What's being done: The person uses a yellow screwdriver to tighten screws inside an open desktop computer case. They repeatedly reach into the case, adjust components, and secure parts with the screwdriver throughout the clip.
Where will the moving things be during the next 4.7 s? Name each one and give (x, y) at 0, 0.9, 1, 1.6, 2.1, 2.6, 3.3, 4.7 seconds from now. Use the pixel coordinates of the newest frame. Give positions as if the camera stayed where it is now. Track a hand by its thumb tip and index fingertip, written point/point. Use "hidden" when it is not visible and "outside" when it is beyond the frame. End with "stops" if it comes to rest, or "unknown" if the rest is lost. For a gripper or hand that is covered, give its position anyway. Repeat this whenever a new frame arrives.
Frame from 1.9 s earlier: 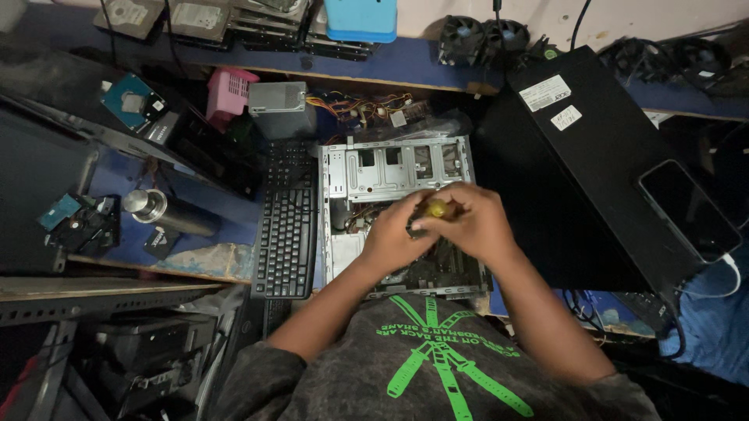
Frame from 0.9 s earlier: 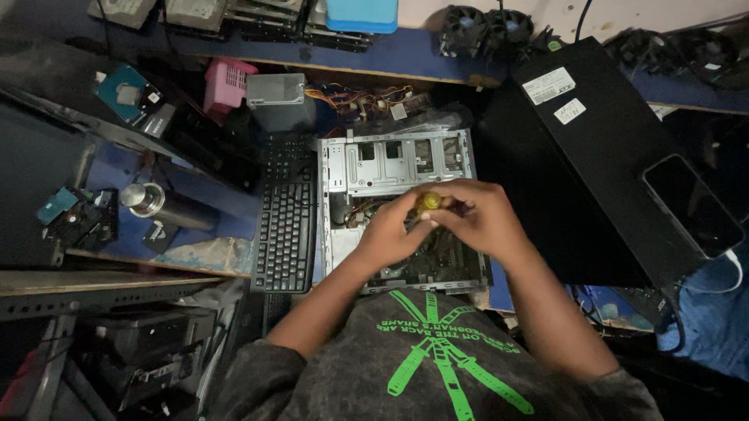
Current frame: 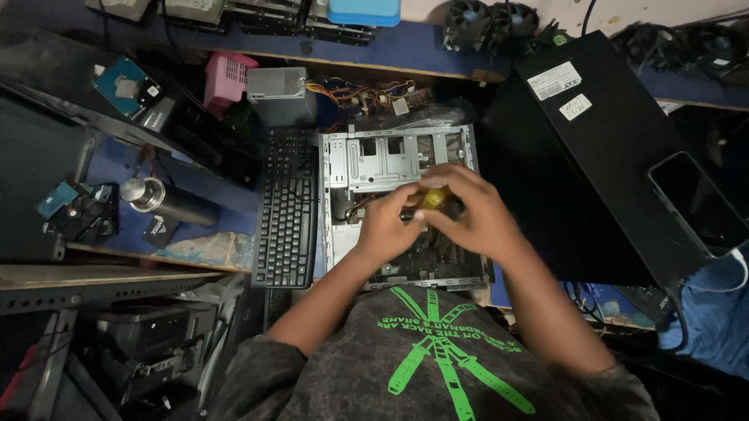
yellow-handled screwdriver: (433, 199) (438, 200) (442, 201) (430, 199) (438, 198) (441, 196) (434, 194) (417, 181)
left hand: (427, 213)/(425, 183) (434, 219)/(424, 191) (434, 218)/(425, 192) (428, 215)/(432, 185) (427, 216)/(427, 182) (433, 216)/(429, 195) (424, 215)/(427, 188) (409, 191)/(414, 145)
right hand: (421, 214)/(426, 185) (415, 213)/(442, 196) (416, 215)/(441, 193) (419, 219)/(417, 188) (418, 213)/(430, 189) (417, 206)/(448, 196) (418, 208)/(440, 188) (454, 176)/(436, 173)

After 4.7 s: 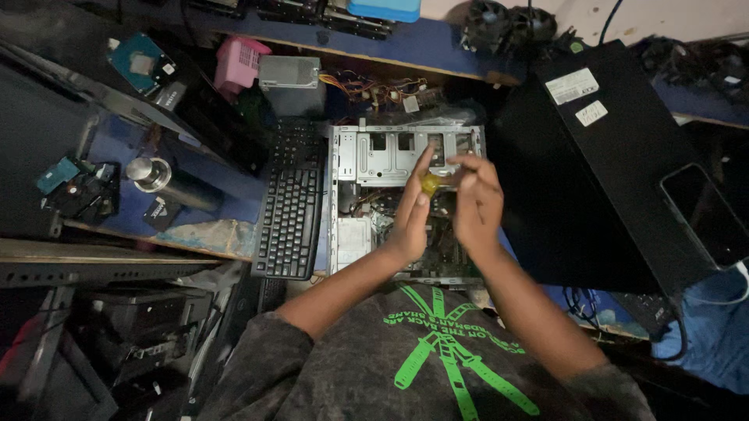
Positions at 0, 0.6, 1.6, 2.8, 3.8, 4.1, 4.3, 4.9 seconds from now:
yellow-handled screwdriver: (429, 184) (436, 188) (427, 188) (419, 195) (446, 177) (443, 183) (428, 181) (439, 185)
left hand: (422, 193)/(428, 147) (413, 176)/(429, 128) (435, 194)/(433, 161) (388, 141)/(393, 106) (453, 184)/(455, 160) (428, 169)/(432, 129) (406, 147)/(412, 108) (421, 134)/(430, 123)
right hand: (467, 180)/(448, 176) (470, 188)/(453, 137) (434, 211)/(438, 184) (426, 234)/(436, 181) (491, 139)/(472, 109) (476, 164)/(449, 125) (456, 205)/(438, 153) (434, 196)/(443, 163)

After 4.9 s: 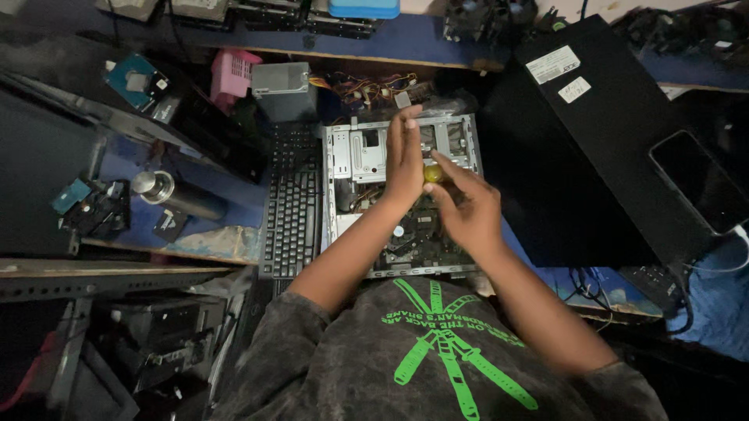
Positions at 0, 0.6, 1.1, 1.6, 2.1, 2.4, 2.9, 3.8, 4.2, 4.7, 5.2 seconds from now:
yellow-handled screwdriver: (432, 174) (420, 184) (412, 198) (422, 189) (425, 190) (410, 199) (381, 224) (381, 232) (385, 234) (376, 228) (381, 236)
left hand: (408, 125)/(417, 112) (436, 189)/(424, 166) (429, 205)/(424, 177) (432, 208)/(419, 171) (419, 206)/(424, 168) (422, 205)/(419, 172) (391, 232)/(382, 199) (389, 239)/(382, 209) (393, 242)/(386, 218) (372, 235)/(378, 212) (386, 242)/(382, 217)
right hand: (427, 187)/(433, 152) (421, 189)/(431, 170) (408, 209)/(411, 189) (415, 200)/(420, 186) (422, 207)/(415, 191) (413, 214)/(410, 193) (388, 241)/(387, 228) (390, 245)/(386, 227) (389, 247)/(393, 232) (382, 247)/(379, 233) (383, 246)/(385, 226)

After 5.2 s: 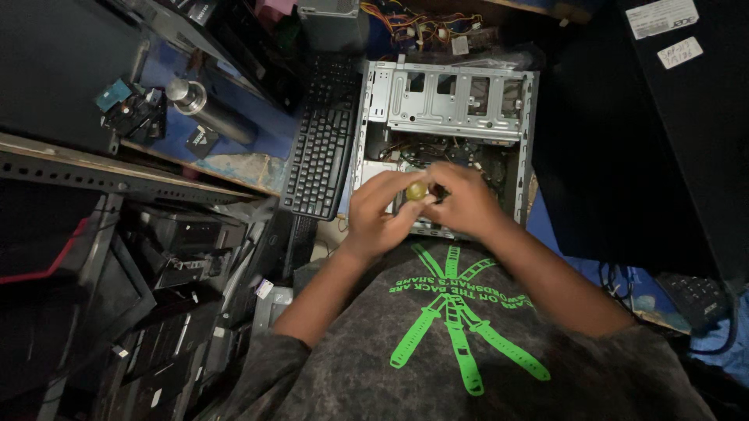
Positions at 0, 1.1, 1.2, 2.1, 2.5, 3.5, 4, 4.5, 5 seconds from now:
yellow-handled screwdriver: (415, 192) (420, 171) (422, 175) hidden hidden hidden hidden hidden hidden
left hand: (421, 199)/(422, 171) (414, 182)/(418, 152) (417, 184)/(422, 157) (413, 188)/(431, 157) (431, 183)/(440, 164) (443, 184)/(456, 163) (457, 188)/(464, 174) (456, 192)/(465, 177) (452, 191)/(457, 174)
right hand: (415, 203)/(421, 182) (417, 199)/(412, 180) (421, 195)/(417, 180) (417, 194)/(417, 164) (417, 197)/(417, 175) (422, 183)/(436, 173) (434, 185)/(445, 174) (434, 196)/(443, 187) (424, 200)/(437, 188)

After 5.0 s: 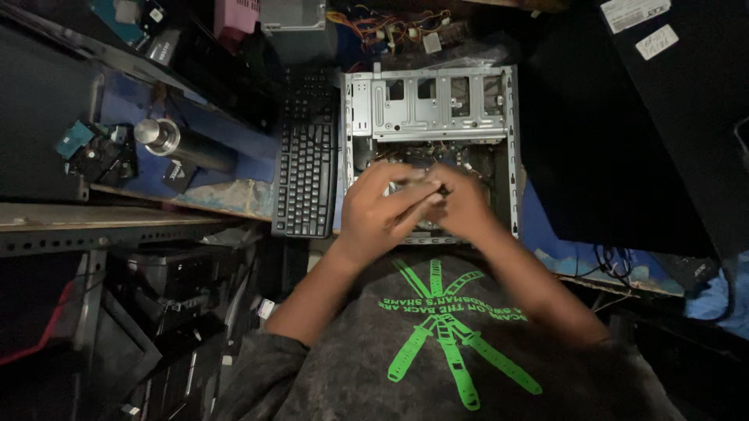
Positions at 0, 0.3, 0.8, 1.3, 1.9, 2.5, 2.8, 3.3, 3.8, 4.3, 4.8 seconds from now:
left hand: (434, 198)/(437, 181) (418, 209)/(434, 188) (426, 208)/(447, 188) (431, 208)/(446, 184) (427, 206)/(439, 181) (439, 201)/(444, 175) (426, 205)/(451, 182) (426, 203)/(446, 175) (429, 198)/(441, 167) (479, 203)/(500, 178) (480, 206)/(500, 185)
right hand: (413, 205)/(424, 191) (418, 210)/(418, 197) (422, 214)/(422, 197) (421, 214)/(419, 193) (417, 209)/(419, 186) (422, 199)/(432, 181) (422, 212)/(420, 198) (418, 211)/(416, 196) (421, 204)/(417, 194) (467, 207)/(461, 193) (465, 208)/(463, 200)

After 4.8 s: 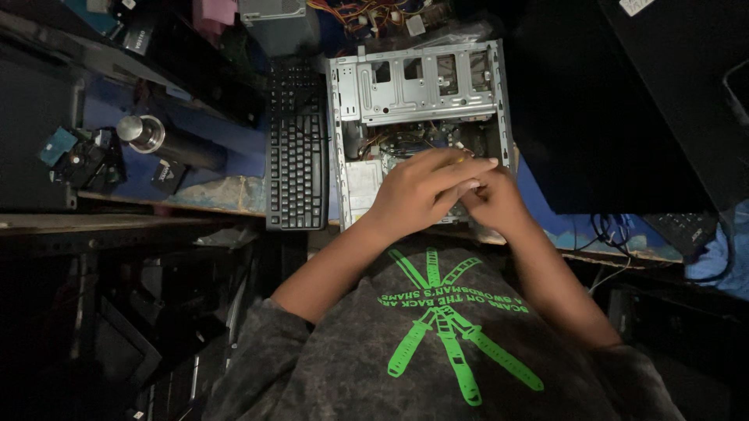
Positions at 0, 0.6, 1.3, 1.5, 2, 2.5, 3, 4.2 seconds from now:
left hand: (474, 185)/(493, 161) (469, 185)/(489, 162) (468, 187)/(488, 161) (468, 186)/(487, 152) (466, 167)/(468, 151) (451, 157)/(459, 132) (449, 153)/(457, 135) (457, 148)/(453, 127)
right hand: (461, 189)/(458, 181) (461, 190)/(457, 180) (460, 192)/(457, 178) (457, 183)/(463, 169) (463, 190)/(458, 167) (455, 172)/(456, 159) (455, 172)/(453, 152) (454, 169)/(451, 148)

